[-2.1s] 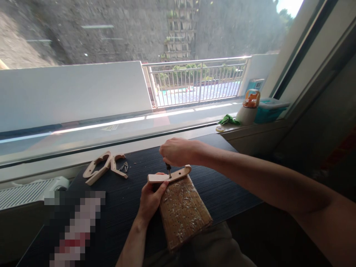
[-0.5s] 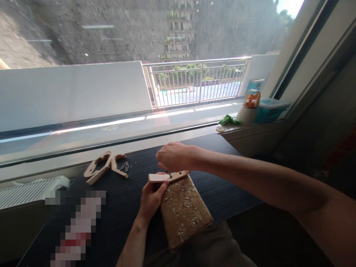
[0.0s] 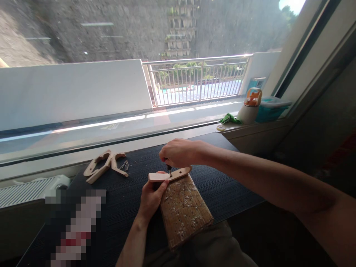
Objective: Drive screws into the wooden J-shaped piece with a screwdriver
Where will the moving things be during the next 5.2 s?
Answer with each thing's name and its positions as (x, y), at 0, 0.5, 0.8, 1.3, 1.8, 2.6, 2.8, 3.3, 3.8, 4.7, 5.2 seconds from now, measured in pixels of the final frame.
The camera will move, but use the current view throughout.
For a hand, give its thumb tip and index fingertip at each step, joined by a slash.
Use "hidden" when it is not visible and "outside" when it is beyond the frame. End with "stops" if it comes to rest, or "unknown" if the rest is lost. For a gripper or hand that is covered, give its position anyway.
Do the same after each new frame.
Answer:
black-handled screwdriver: (169, 167) (170, 185) (174, 204) (175, 198) (174, 198) (174, 198) (175, 200) (175, 197) (175, 201) stops
wooden J-shaped piece: (170, 177) (170, 189) (174, 205) stops
worn wooden board: (185, 210) (193, 223) (199, 243) (198, 247) (199, 248) (198, 244) stops
left hand: (167, 181)/(165, 175) (171, 195)/(170, 187) (176, 211)/(175, 201) (178, 214)/(175, 202) (179, 215)/(175, 202) (178, 213)/(174, 201) stops
right hand: (167, 162)/(167, 164) (164, 176)/(169, 174) (165, 188)/(169, 187) (166, 186)/(169, 181) (160, 190)/(166, 181) (164, 192)/(167, 182) (166, 196)/(169, 185) (167, 192)/(169, 183) (170, 195)/(168, 191) (171, 193)/(169, 189) (164, 197)/(168, 186)

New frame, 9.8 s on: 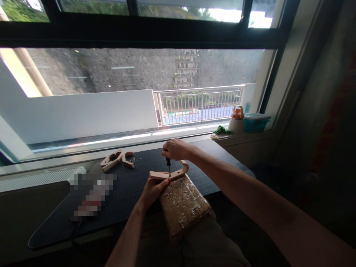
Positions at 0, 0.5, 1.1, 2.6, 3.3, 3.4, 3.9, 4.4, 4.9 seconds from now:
black-handled screwdriver: (169, 162) (169, 165) hidden (164, 149) (161, 148) (161, 148) (162, 145) (163, 148) (161, 150)
wooden J-shaped piece: (170, 176) (170, 176) (170, 176) (165, 160) stops
worn wooden board: (184, 205) (184, 205) (185, 206) (174, 171) stops
left hand: (171, 179)/(170, 175) (171, 179)/(170, 175) (171, 179)/(169, 175) (167, 162)/(165, 161) stops
right hand: (162, 154)/(165, 155) (170, 161)/(167, 162) unknown

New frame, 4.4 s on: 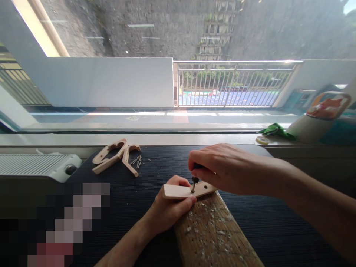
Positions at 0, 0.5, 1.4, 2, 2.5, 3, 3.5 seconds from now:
black-handled screwdriver: (195, 179) (193, 188) (195, 169) (210, 160) (197, 171) (194, 176) (189, 170)
wooden J-shaped piece: (191, 191) (191, 192) (190, 193) (192, 198) (189, 199) stops
worn wooden board: (214, 232) (212, 233) (209, 217) (210, 203) (207, 209) (207, 212) (207, 223)
left hand: (193, 198)/(190, 190) (194, 197)/(191, 190) (191, 199)/(189, 192) (193, 207)/(189, 193) (190, 207)/(191, 194) (190, 205)/(190, 196) (189, 204)/(186, 198)
right hand: (195, 171)/(198, 174) (191, 175)/(202, 181) (193, 170)/(197, 172) (208, 162)/(210, 162) (192, 172)/(197, 177) (191, 175)/(198, 180) (182, 164)/(190, 170)

